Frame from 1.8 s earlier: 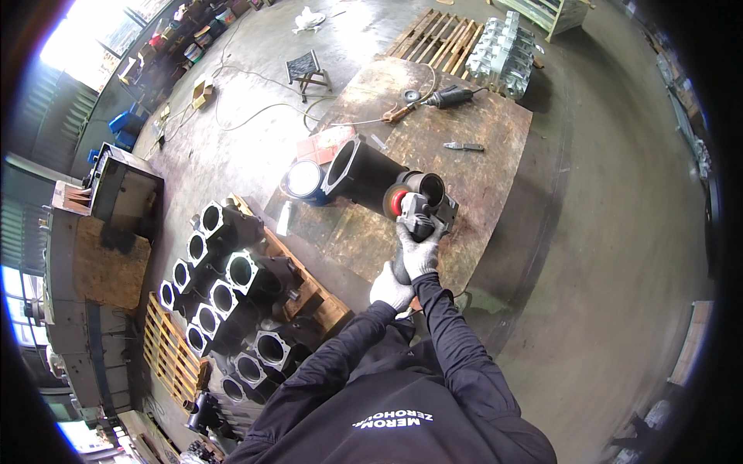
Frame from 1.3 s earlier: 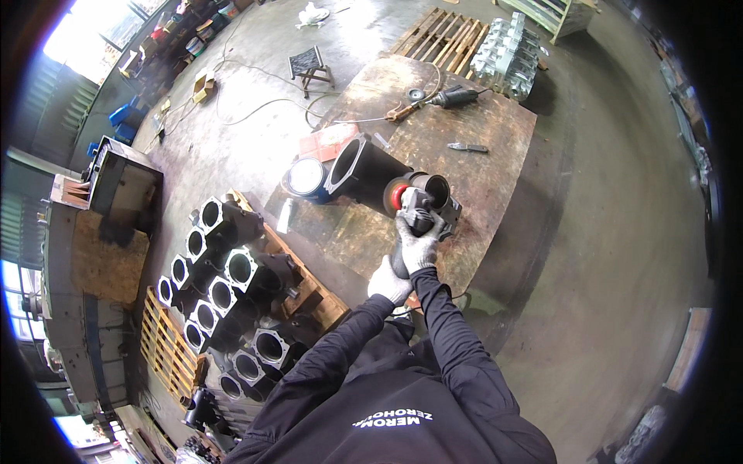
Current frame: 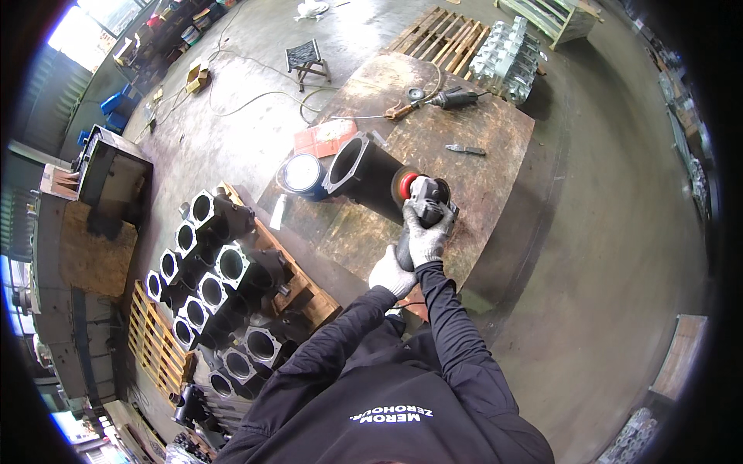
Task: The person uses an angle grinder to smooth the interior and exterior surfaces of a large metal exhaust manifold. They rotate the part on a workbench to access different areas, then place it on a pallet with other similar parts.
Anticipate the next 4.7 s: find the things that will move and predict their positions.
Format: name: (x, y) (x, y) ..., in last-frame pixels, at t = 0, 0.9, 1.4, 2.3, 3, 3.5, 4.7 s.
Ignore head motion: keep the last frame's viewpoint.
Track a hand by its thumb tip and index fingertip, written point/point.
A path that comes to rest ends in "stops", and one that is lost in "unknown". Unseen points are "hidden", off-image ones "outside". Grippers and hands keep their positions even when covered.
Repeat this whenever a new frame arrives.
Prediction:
left hand: (421, 266)/(395, 253) (424, 280)/(395, 267) (430, 281)/(399, 266) (423, 289)/(400, 278) (425, 298)/(401, 287) (429, 292)/(405, 282) (437, 296)/(412, 289)
right hand: (405, 209)/(438, 203) (405, 227)/(436, 217) (408, 227)/(440, 217) (398, 241)/(427, 230) (409, 249)/(437, 239) (411, 241)/(441, 230) (412, 249)/(439, 234)

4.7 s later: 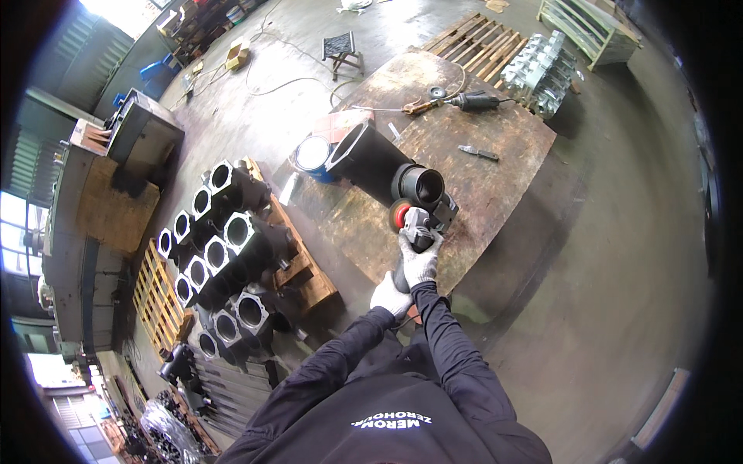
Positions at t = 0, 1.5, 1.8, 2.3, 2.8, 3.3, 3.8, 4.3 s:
right hand: (399, 237)/(430, 228) (408, 235)/(433, 232) (411, 241)/(439, 238) (397, 234)/(425, 228) (415, 230)/(441, 228) (412, 232)/(439, 230) (421, 236)/(448, 238) (412, 239)/(438, 240)

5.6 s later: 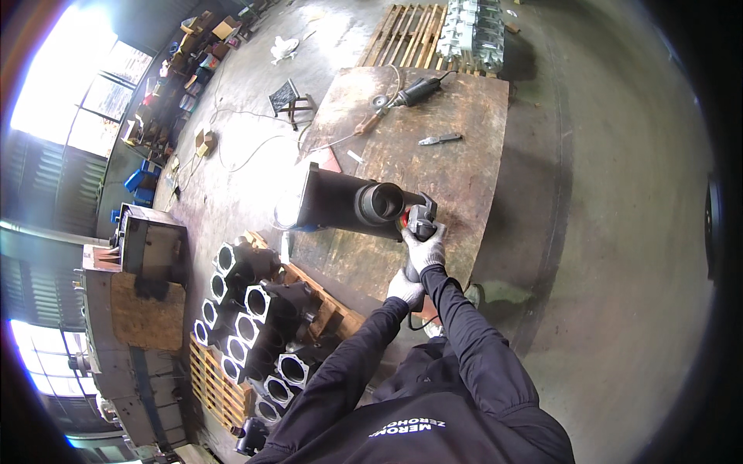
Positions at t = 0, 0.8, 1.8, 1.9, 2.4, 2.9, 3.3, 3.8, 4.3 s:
left hand: (430, 275)/(414, 271) (420, 293)/(400, 287) (428, 286)/(406, 280) (432, 289)/(408, 281) (431, 286)/(404, 272) (426, 278)/(405, 271) (432, 273)/(410, 263) (430, 273)/(412, 263) (435, 263)/(418, 256)
right hand: (404, 233)/(432, 224) (391, 247)/(420, 238) (403, 238)/(430, 231) (409, 238)/(436, 232) (410, 235)/(439, 230) (404, 228)/(432, 222) (407, 224)/(434, 217) (406, 225)/(434, 216) (409, 219)/(435, 208)

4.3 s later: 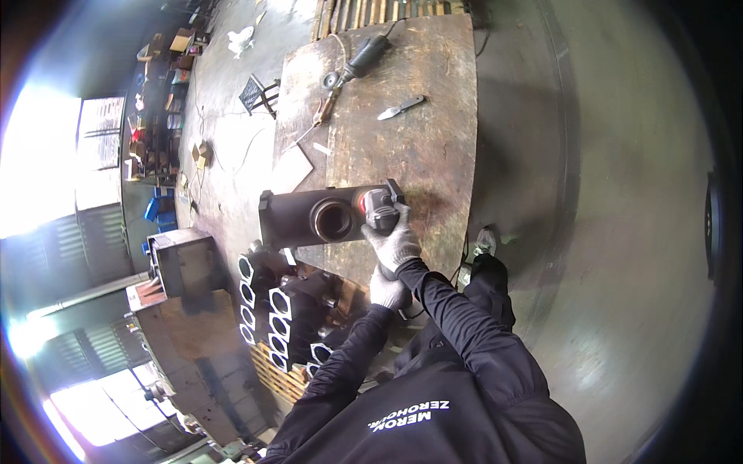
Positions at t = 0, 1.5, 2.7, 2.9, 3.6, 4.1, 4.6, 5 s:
left hand: (408, 264)/(394, 254) (405, 256)/(402, 244) (418, 247)/(411, 240) (415, 248)/(413, 236) (415, 242)/(409, 234) (426, 235)/(416, 229) (422, 235)/(418, 225) (419, 241)/(418, 225)
right hand: (366, 229)/(396, 207) (366, 231)/(388, 199) (368, 227)/(385, 194) (372, 231)/(391, 196) (366, 225)/(383, 190) (370, 218)/(386, 180) (373, 220)/(382, 184) (371, 220)/(377, 181)

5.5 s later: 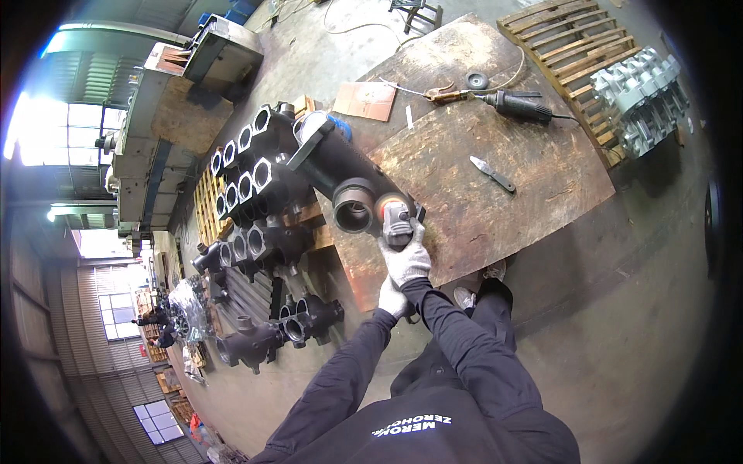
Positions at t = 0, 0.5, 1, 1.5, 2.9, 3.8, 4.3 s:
left hand: (396, 271)/(405, 260) (399, 262)/(409, 250) (402, 254)/(410, 242) (396, 246)/(408, 235) (403, 264)/(414, 253) (401, 260)/(413, 249) (404, 255)/(413, 243)
right hand: (383, 240)/(414, 219) (382, 231)/(414, 209) (377, 218)/(408, 191) (376, 219)/(405, 188) (382, 234)/(413, 205) (382, 232)/(413, 203) (379, 225)/(409, 200)

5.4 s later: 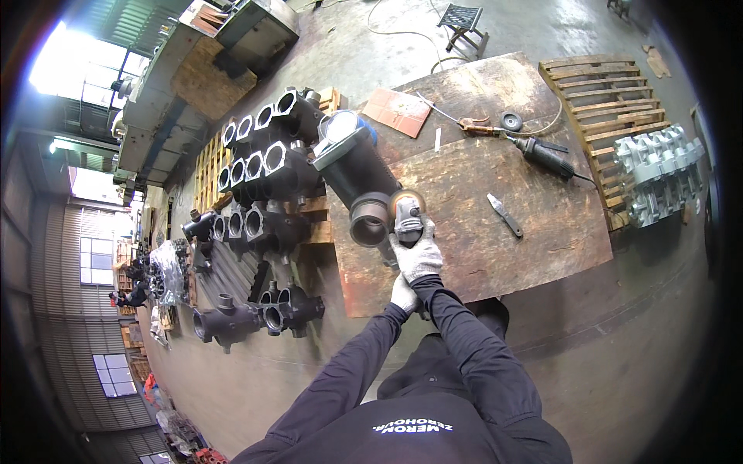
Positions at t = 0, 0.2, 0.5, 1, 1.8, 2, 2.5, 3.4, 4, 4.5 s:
left hand: (406, 268)/(418, 259) (410, 274)/(421, 264) (414, 277)/(424, 265) (427, 279)/(423, 263) (426, 265)/(426, 252) (431, 275)/(433, 262) (434, 263)/(427, 249) (423, 255)/(428, 242) (437, 250)/(436, 238) (433, 255)/(436, 242)
right hand: (392, 239)/(426, 217) (394, 246)/(428, 220) (393, 247)/(429, 220) (395, 242)/(427, 217) (392, 233)/(422, 208) (392, 244)/(424, 215) (391, 229)/(419, 202) (386, 224)/(413, 195) (387, 224)/(413, 192) (387, 233)/(412, 195)

